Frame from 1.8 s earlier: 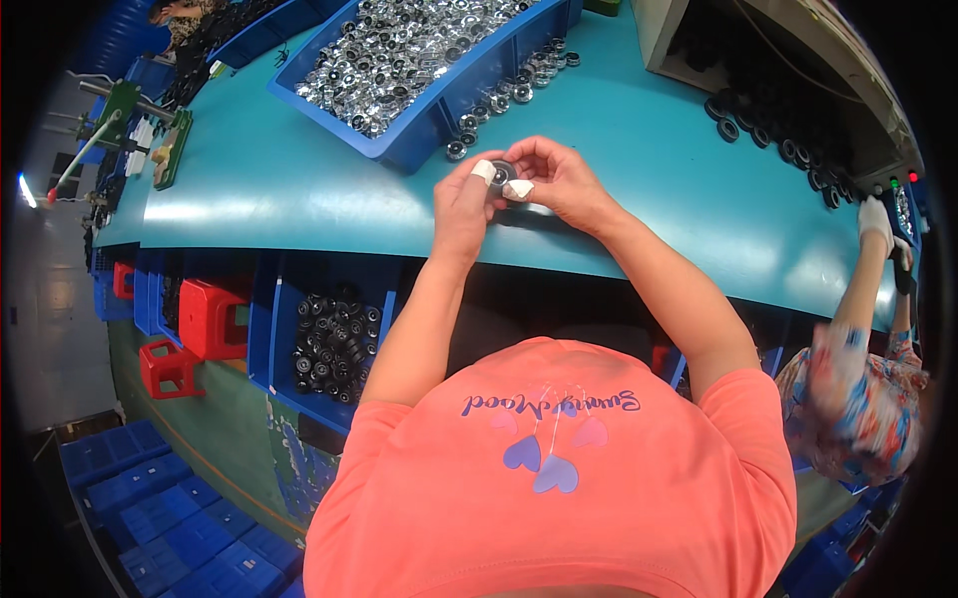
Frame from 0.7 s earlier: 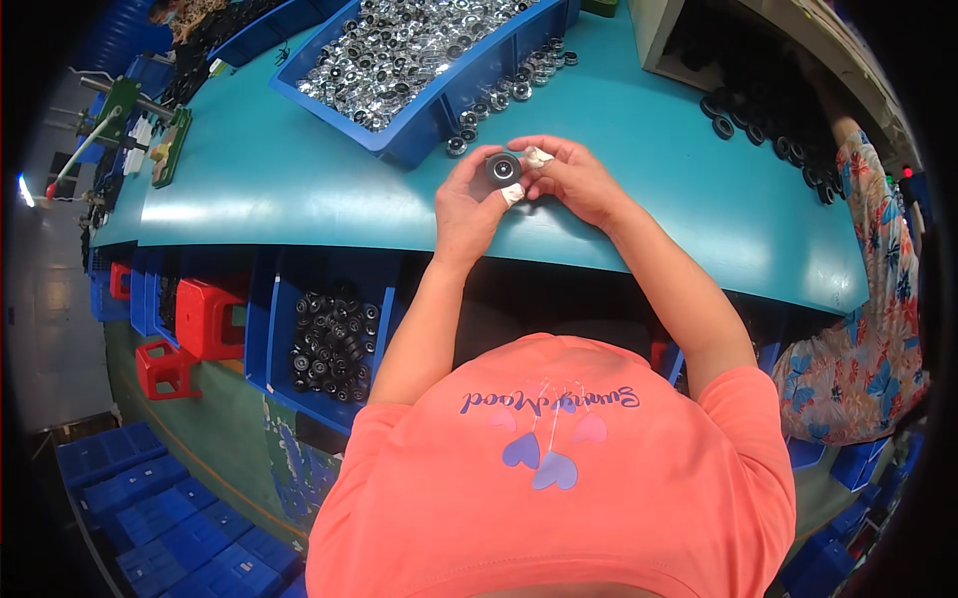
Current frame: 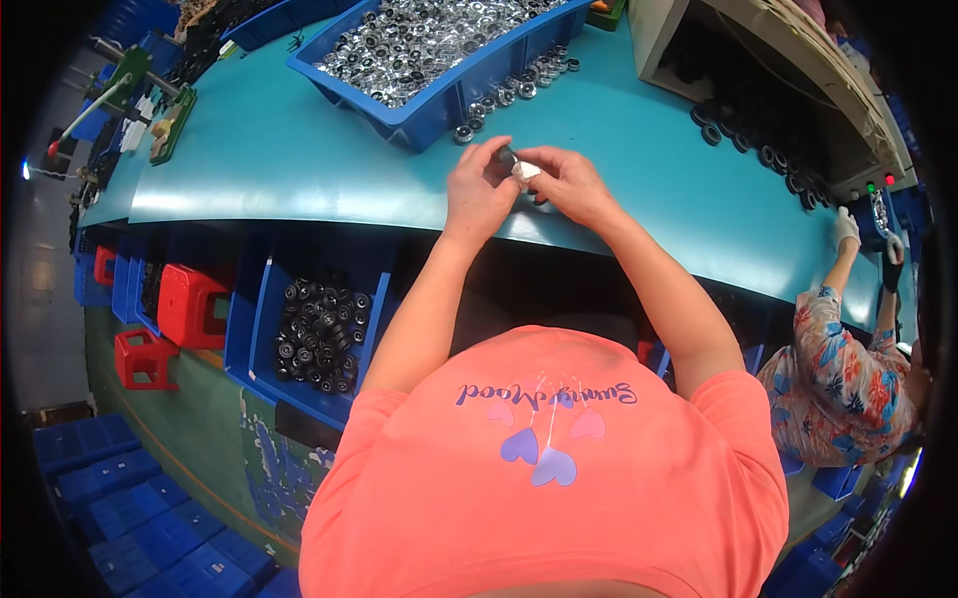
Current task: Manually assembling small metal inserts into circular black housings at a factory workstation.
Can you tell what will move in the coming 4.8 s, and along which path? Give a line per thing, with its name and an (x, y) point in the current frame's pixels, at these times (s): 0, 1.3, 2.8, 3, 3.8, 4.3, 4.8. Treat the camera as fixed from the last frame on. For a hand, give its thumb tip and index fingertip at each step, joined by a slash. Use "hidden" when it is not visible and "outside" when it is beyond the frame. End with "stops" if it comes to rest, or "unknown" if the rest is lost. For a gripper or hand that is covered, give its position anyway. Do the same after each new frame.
black wheel with metal insert: (506, 158) (433, 187) hidden hidden hidden hidden hidden
black ring housing: hidden hidden (487, 171) (479, 175) (489, 159) (507, 153) (502, 158)
chrome metal insert: (474, 123) (474, 123) (474, 123) (477, 126) (531, 144) (539, 141) (539, 140)
left hand: (517, 177)/(509, 143) (454, 196)/(433, 171) (515, 184)/(493, 150) (505, 190)/(483, 154) (504, 171)/(493, 142) (503, 166)/(509, 134) (498, 173)/(502, 136)
right hand: (519, 176)/(518, 161) (566, 149)/(561, 141) (502, 141)/(495, 116) (485, 139)/(477, 114) (527, 156)/(522, 130) (538, 153)/(529, 126) (539, 154)/(536, 129)

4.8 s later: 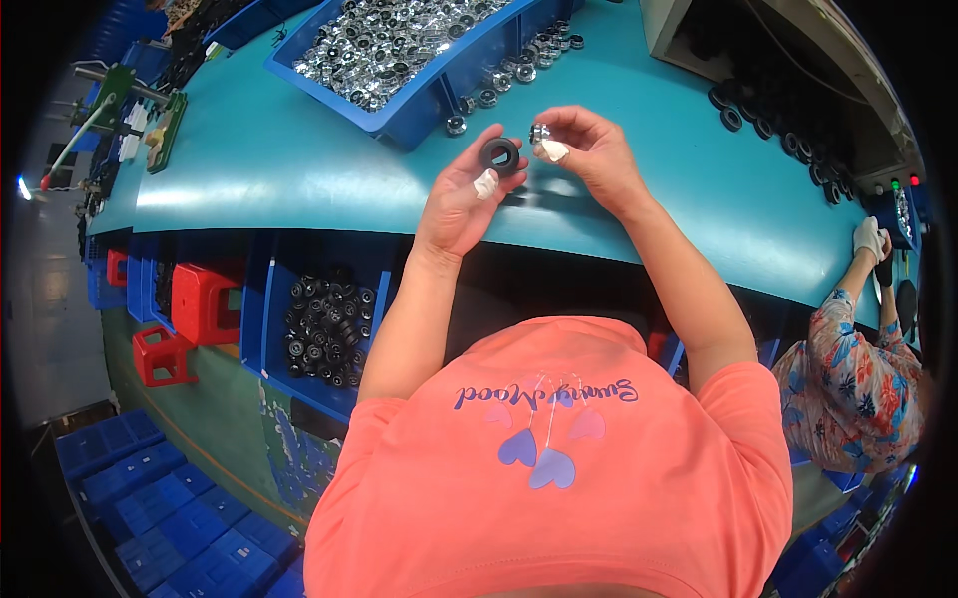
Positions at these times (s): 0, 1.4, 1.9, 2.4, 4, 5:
black ring housing: (498, 155) (493, 162) (508, 162) (511, 154) (521, 162) (527, 154)
chrome metal insert: (539, 135) (520, 163) (522, 164) hidden (523, 162) (528, 157)
left hand: (494, 174)/(498, 129) (492, 163)/(498, 141) (509, 165)/(515, 144) (514, 158)/(514, 138) (533, 182)/(527, 136) (512, 155)/(520, 137)
right hand: (539, 150)/(536, 121) (533, 166)/(519, 138) (529, 168)/(518, 154) (529, 164)/(520, 152) (524, 160)/(515, 149) (531, 166)/(519, 149)

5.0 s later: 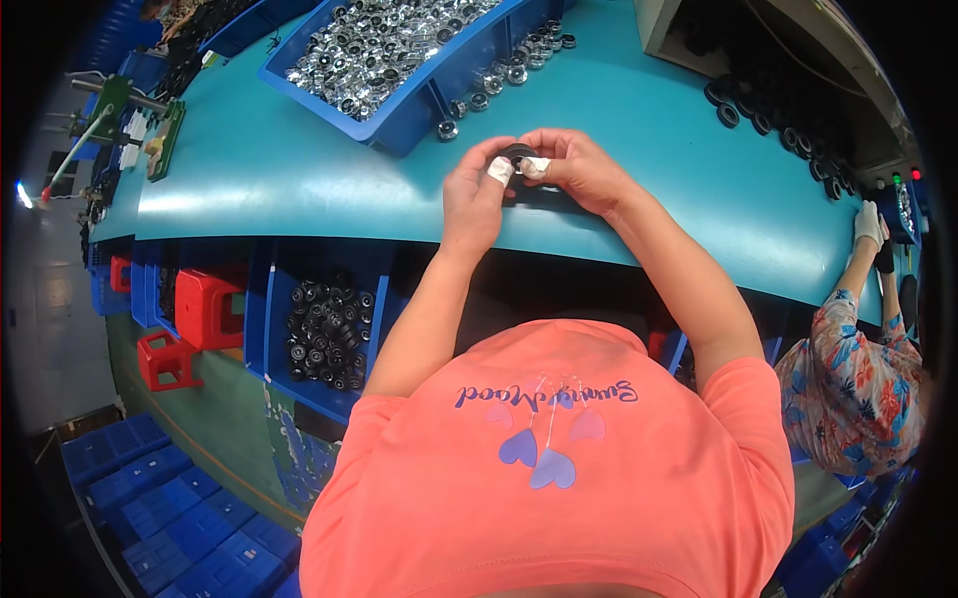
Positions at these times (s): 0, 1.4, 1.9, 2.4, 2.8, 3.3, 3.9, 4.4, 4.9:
left hand: (503, 162)/(511, 142) (530, 186)/(522, 145) (532, 185)/(524, 146) (523, 178)/(508, 140) (525, 179)/(514, 141) (532, 180)/(523, 143) (508, 170)/(507, 138) (505, 175)/(501, 139) (514, 188)/(497, 140)
right hand: (522, 172)/(510, 155) (526, 150)/(509, 147) (525, 156)/(509, 141) (538, 140)/(516, 129) (527, 159)/(508, 146) (531, 157)/(510, 146) (526, 167)/(512, 146) stops

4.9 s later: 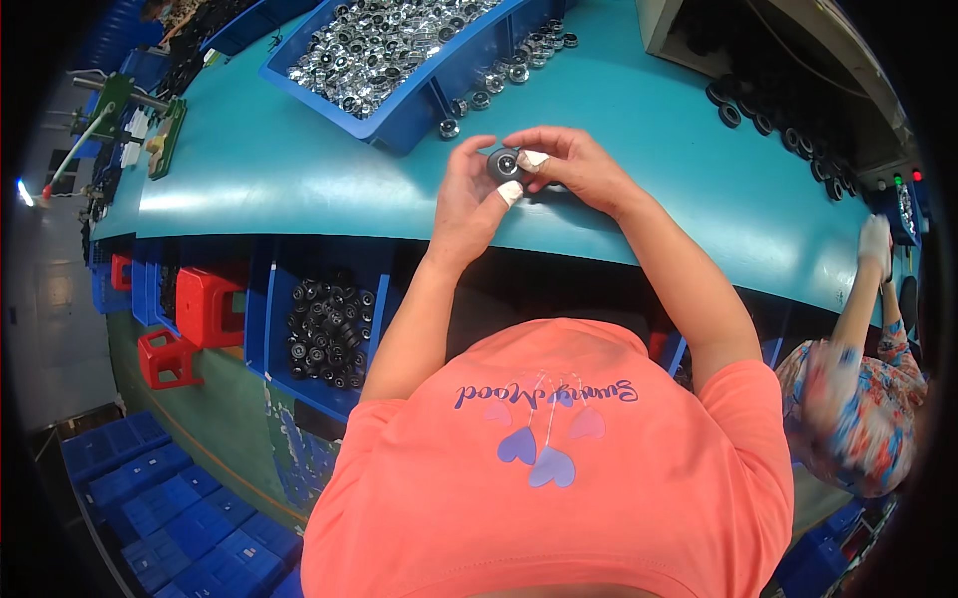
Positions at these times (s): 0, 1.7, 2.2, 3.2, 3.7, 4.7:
black ring housing: (506, 164) (510, 167) (397, 215) hidden hidden hidden
chrome metal insert: (507, 163) (511, 167) (397, 215) hidden hidden hidden
black ring housing: hidden hidden hidden (515, 164) (438, 201) (447, 194)
chrome metal insert: (448, 129) (448, 129) (448, 129) (448, 129) (447, 131) (475, 163)
left hand: (514, 186)/(498, 138) (509, 186)/(504, 146) (403, 231)/(395, 197) (493, 151)/(520, 131) (396, 190)/(445, 170) (416, 190)/(448, 164)
right hand: (521, 161)/(507, 148) (526, 156)/(513, 153) (578, 127)/(562, 119) (535, 181)/(526, 165) (460, 139)/(456, 118) (491, 177)/(488, 149)

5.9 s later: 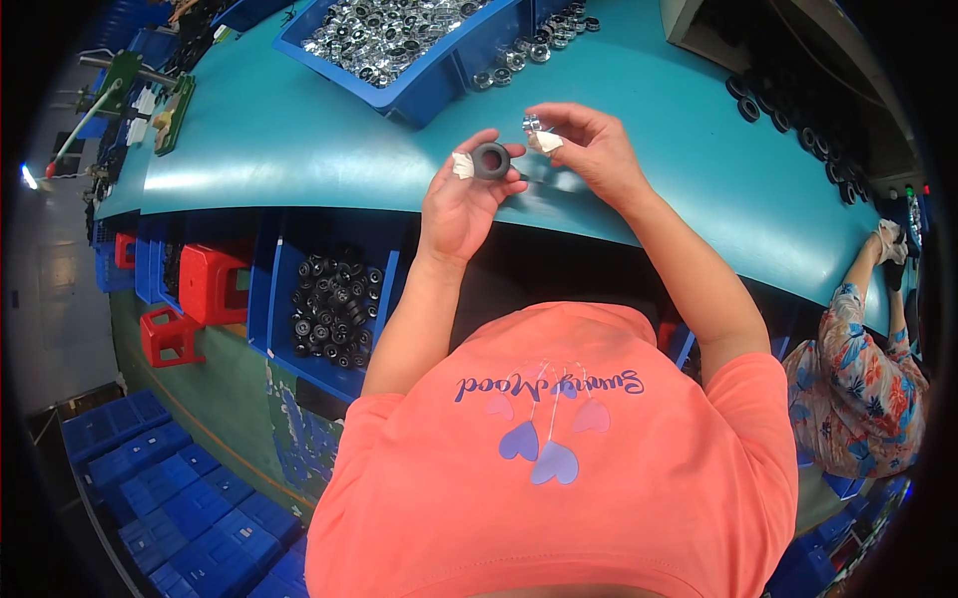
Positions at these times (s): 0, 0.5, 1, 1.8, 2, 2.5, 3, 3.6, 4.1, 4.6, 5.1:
black ring housing: (489, 160) (495, 161) (502, 155) (508, 155) (507, 151) (509, 144) (506, 142) (525, 147) (518, 142) stops
chrome metal insert: (531, 124) (510, 157) hidden hidden hidden hidden hidden (521, 147) stops
left hand: (456, 152)/(492, 132) (474, 157)/(493, 133) (513, 159)/(511, 139) (516, 157)/(514, 139) (514, 150)/(519, 132) (511, 142)/(514, 123) (507, 145)/(511, 114) (534, 171)/(518, 129) (522, 164)/(509, 126) stops
right hand: (537, 146)/(528, 118) (523, 175)/(517, 149) (527, 171)/(516, 150) (527, 167)/(519, 153) (528, 160)/(519, 147) (530, 160)/(518, 142) (531, 153)/(514, 136) (533, 150)/(509, 138) (532, 150)/(516, 138) (539, 145)/(517, 134) (546, 145)/(515, 132)

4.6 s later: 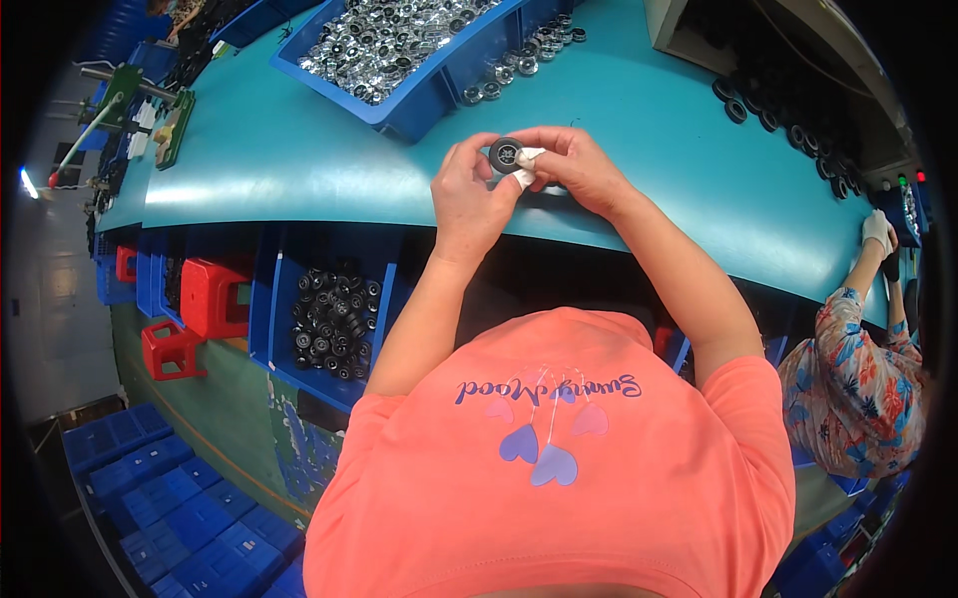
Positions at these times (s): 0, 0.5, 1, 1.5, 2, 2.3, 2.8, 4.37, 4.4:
black ring housing: (506, 154) (505, 156) (502, 154) (499, 154) (398, 206) hidden hidden hidden hidden
chrome metal insert: (507, 154) (507, 156) (502, 152) (499, 153) (398, 206) hidden hidden hidden hidden
black ring housing: hidden hidden hidden hidden hidden hidden (702, 45) (490, 170) (489, 170)
left hand: (513, 177)/(498, 145) (511, 176)/(495, 146) (507, 175)/(493, 140) (509, 173)/(489, 141) (418, 221)/(389, 194) (297, 328)/(272, 323) (439, 217)/(434, 194) (511, 188)/(487, 149) (510, 189)/(486, 150)
right hand: (525, 157)/(504, 147) (532, 157)/(502, 145) (534, 159)/(502, 144) (529, 159)/(501, 145) (576, 140)/(554, 125) (700, 46)/(702, 31) (689, 55)/(696, 36) (523, 82)/(526, 63) (523, 82)/(527, 63)

